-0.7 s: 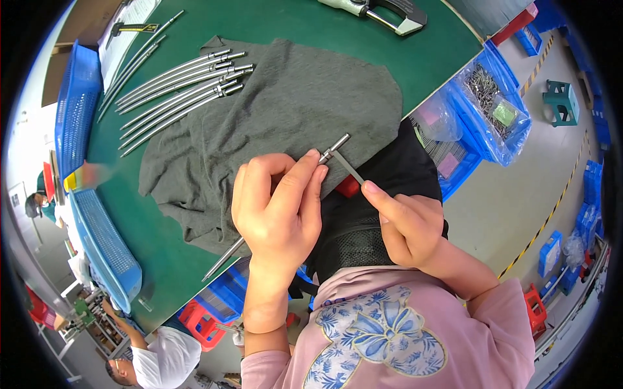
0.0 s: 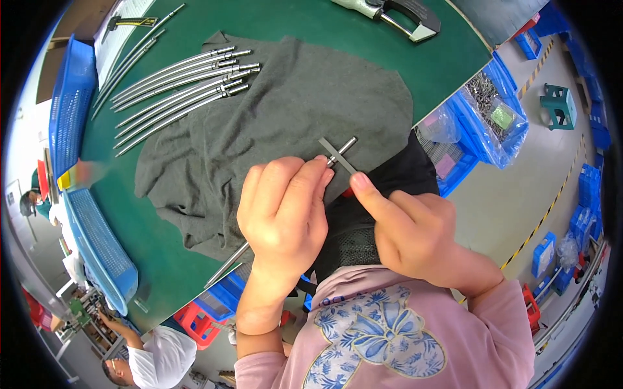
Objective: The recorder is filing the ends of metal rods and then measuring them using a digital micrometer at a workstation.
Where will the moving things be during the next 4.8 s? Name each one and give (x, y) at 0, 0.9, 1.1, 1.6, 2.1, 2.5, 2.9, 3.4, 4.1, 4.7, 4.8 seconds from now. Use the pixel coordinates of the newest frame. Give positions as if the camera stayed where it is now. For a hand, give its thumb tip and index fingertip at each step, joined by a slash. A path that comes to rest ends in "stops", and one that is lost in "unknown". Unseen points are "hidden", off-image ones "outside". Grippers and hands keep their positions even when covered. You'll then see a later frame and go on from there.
steel rod with collar: (332, 160) (346, 168) stops
small flat metal file: (349, 167) (367, 180) (364, 180) (348, 160) (365, 177) (361, 175) (364, 181) (358, 175) (369, 182) (354, 169) (356, 171)
left hand: (321, 172)/(320, 161) (335, 178)/(333, 168) (336, 178)/(334, 168) (335, 183)/(335, 167) (335, 183)/(337, 167) (332, 181)/(336, 168) stops
right hand: (395, 214)/(364, 177) (395, 215)/(377, 189) (392, 214)/(371, 186) (396, 220)/(366, 178) (404, 230)/(376, 184) (392, 219)/(368, 185) (388, 212)/(368, 181) (386, 210)/(365, 181) (406, 232)/(379, 191) (388, 209)/(367, 178) (385, 207)/(365, 178)

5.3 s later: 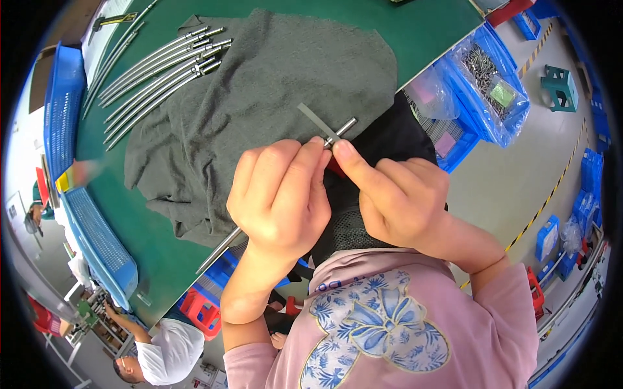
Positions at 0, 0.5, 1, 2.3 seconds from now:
small flat metal file: (328, 130) (345, 145) (357, 161) outside
right hand: (379, 182)/(349, 149) (393, 199)/(358, 159) (386, 190)/(366, 165) (352, 28)/(352, 7)

